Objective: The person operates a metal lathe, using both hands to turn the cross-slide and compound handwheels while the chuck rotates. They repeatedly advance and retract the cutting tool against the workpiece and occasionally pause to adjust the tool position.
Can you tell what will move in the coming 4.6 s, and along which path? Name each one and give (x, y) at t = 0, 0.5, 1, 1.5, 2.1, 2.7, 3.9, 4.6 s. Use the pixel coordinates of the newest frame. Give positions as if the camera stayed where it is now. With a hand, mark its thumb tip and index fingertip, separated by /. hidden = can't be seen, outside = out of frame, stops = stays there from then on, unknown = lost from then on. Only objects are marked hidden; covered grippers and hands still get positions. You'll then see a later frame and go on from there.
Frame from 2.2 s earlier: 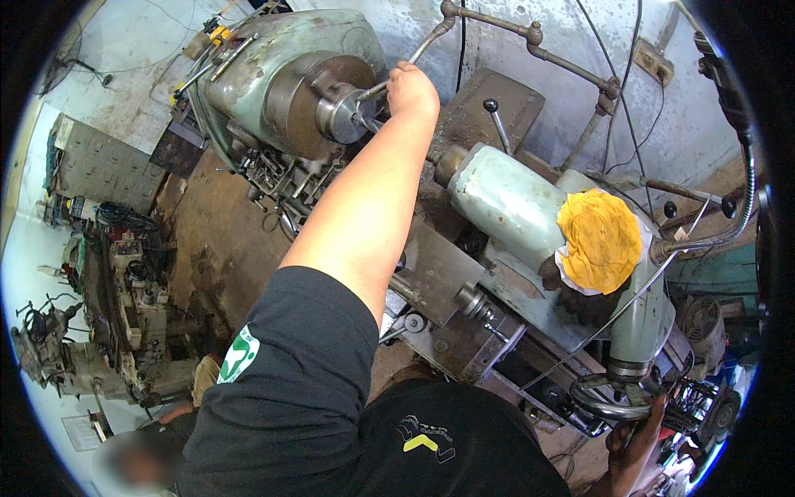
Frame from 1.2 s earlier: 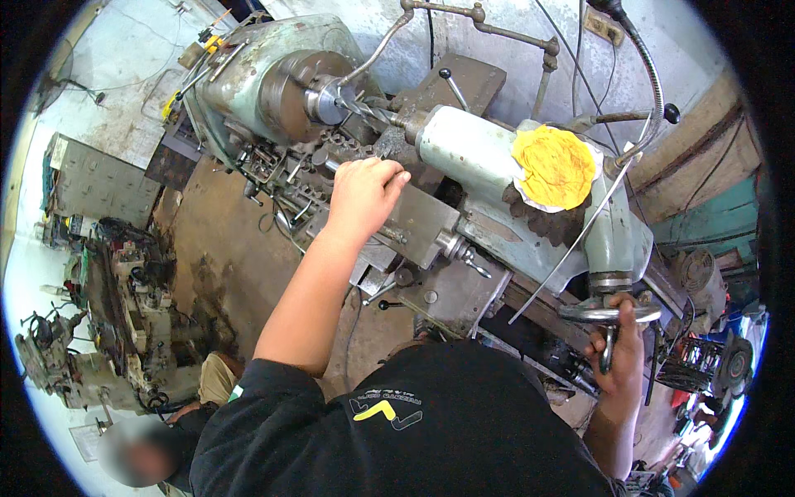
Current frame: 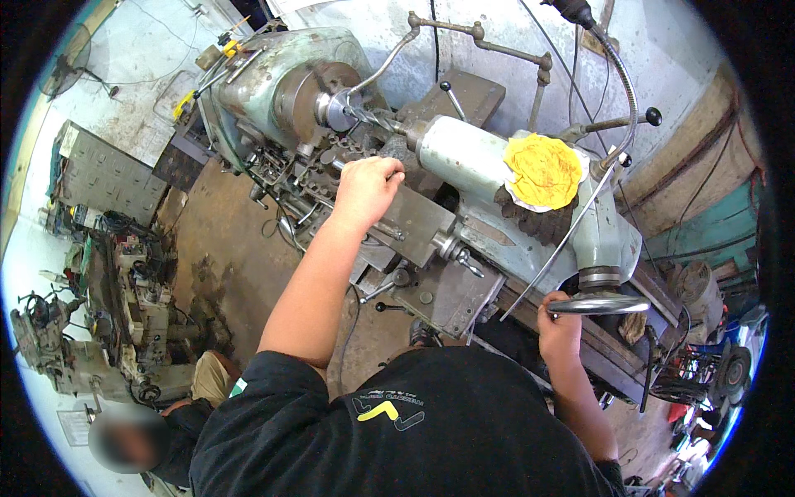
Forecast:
left hand: (401, 176)/(397, 173) (405, 176)/(400, 168) (631, 322)/(634, 297) (623, 313)/(621, 299) (614, 316)/(615, 297) (610, 318)/(613, 293) (593, 318)/(598, 292) (583, 317)/(588, 292)
right hand: (542, 308)/(545, 302) (552, 311)/(555, 301) (559, 302)/(575, 285) (564, 312)/(582, 291) (641, 314)/(615, 300) (630, 301)/(606, 293) (648, 298)/(607, 293) (656, 297)/(621, 290)

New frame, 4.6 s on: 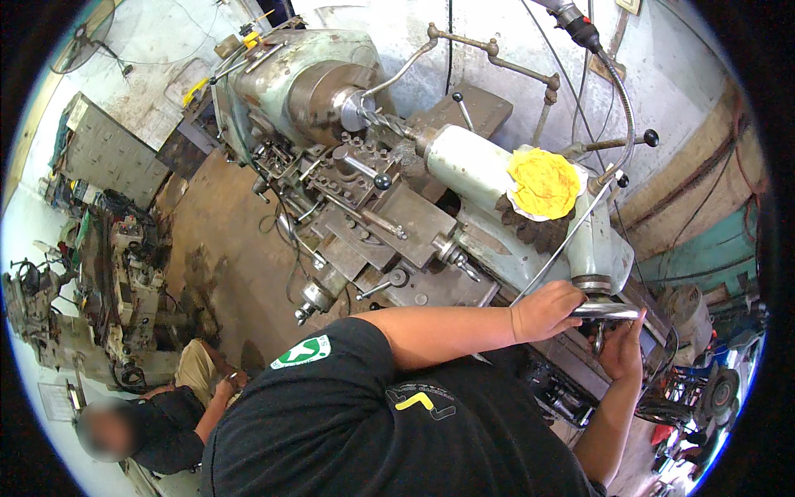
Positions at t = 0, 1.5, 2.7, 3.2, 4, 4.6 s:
chrome tailstock handwheel: (602, 311) (596, 319) (589, 315) (591, 316) (574, 307) (572, 329)
left hand: (574, 326)/(580, 301) (603, 329)/(608, 294) (600, 322)/(606, 308) (596, 320)/(604, 307) (638, 329)/(636, 295) (428, 163)/(418, 161)
right hand: (646, 311)/(612, 304) (652, 305)/(619, 312) (653, 299)/(622, 314) (652, 297)/(623, 314) (574, 317)/(570, 312) (571, 317)/(573, 316)

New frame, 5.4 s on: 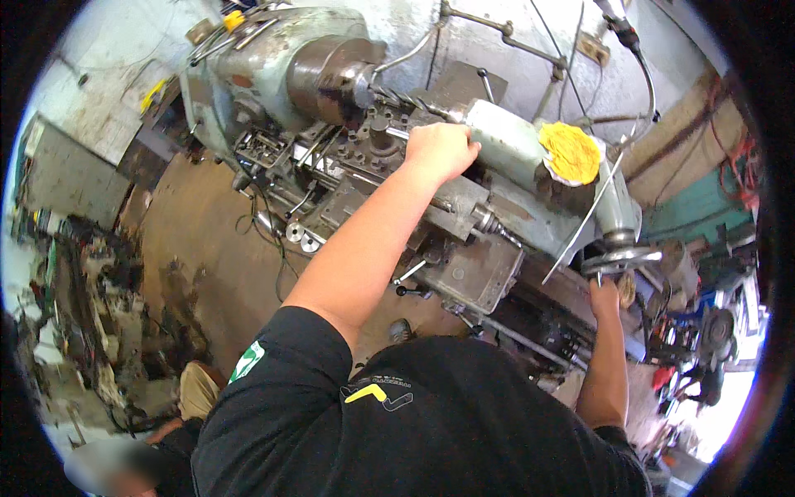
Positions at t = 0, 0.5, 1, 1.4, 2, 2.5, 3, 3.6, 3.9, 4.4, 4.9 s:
left hand: (478, 147)/(461, 145) (475, 149)/(457, 141) (468, 152)/(452, 150) (467, 151)/(454, 151) (465, 150)/(452, 148) (463, 148)/(450, 147) (460, 148)/(448, 147) (467, 146)/(459, 134) (317, 223)/(315, 218) (265, 144)/(256, 142) (248, 130)/(244, 132)
right hand: (595, 282)/(601, 282) (536, 337)/(547, 339) (466, 331)/(466, 336) (484, 321)/(483, 329) (485, 319)/(485, 324) (473, 335)/(475, 340) (470, 335)/(472, 340) (510, 335)/(512, 334) (497, 230)/(499, 227) (467, 123)/(493, 139) (483, 131)/(509, 146)

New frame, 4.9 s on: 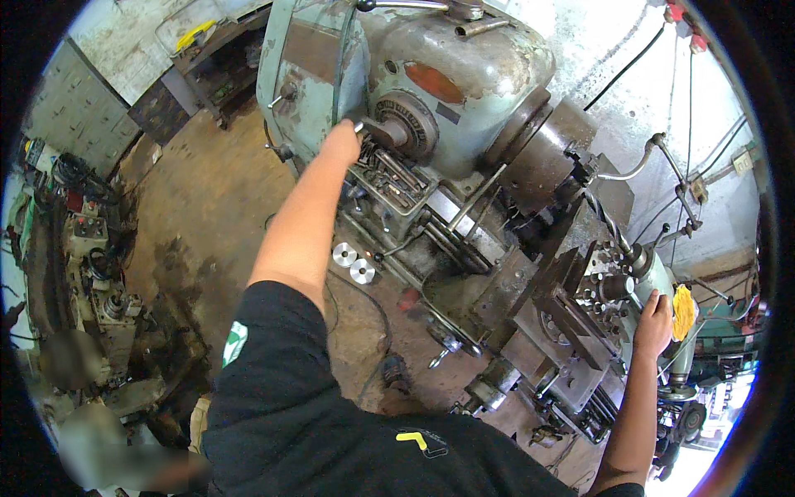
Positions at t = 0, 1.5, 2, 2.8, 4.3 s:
speed selector dial lever: (361, 127) (373, 113) (408, 158) (397, 167) (384, 161)
left hand: (365, 138)/(354, 137) (371, 122)/(359, 116) (407, 167)/(395, 160) (406, 174)/(395, 164) (384, 168)/(373, 162)
right hand: (655, 290)/(657, 301) (567, 144)/(581, 143) (554, 182)/(566, 165) (555, 186)/(572, 160) (558, 259)/(572, 219)

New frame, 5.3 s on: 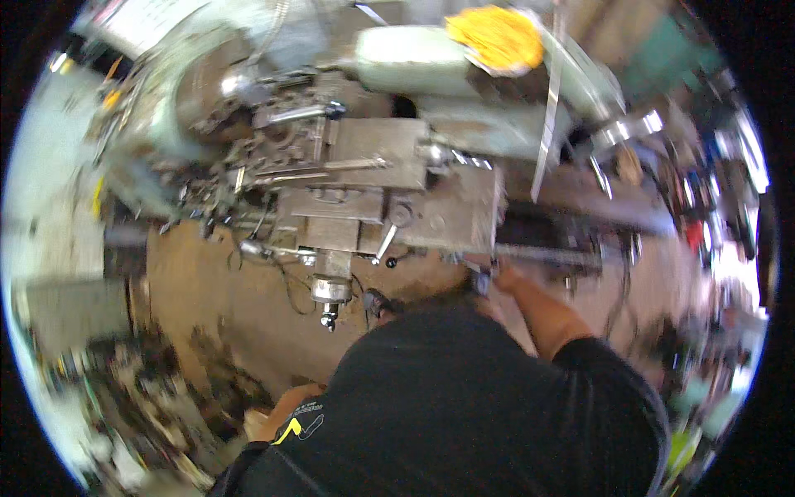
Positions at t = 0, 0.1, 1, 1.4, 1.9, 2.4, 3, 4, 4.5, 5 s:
left hand: (327, 379)/(324, 372) (339, 382)/(333, 375) (382, 395)/(376, 388) (387, 398)/(379, 391) (389, 404)/(382, 398) (390, 410)/(383, 404) (359, 293)/(354, 291) (382, 84)/(371, 85) stops
right hand: (493, 278)/(497, 259) (489, 285)/(486, 267) (504, 290)/(499, 291) (483, 288)/(476, 288) (477, 290)/(478, 289) (480, 290)/(479, 285) (530, 254)/(531, 260) (648, 128)/(638, 145) (623, 150)/(628, 145) (583, 171)/(586, 188)

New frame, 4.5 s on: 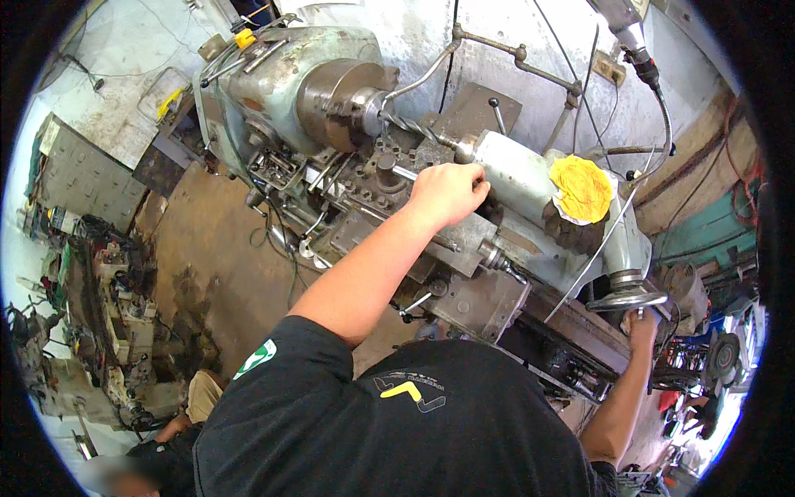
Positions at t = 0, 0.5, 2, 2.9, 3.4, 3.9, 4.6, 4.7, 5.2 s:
right hand: (631, 309)/(637, 305) (591, 315)/(587, 329) (626, 300)/(608, 320) (589, 317)/(591, 310) (594, 316)/(598, 305) (611, 315)/(625, 298) (617, 311)/(631, 296) (622, 309)/(639, 294) (628, 314)/(649, 297)

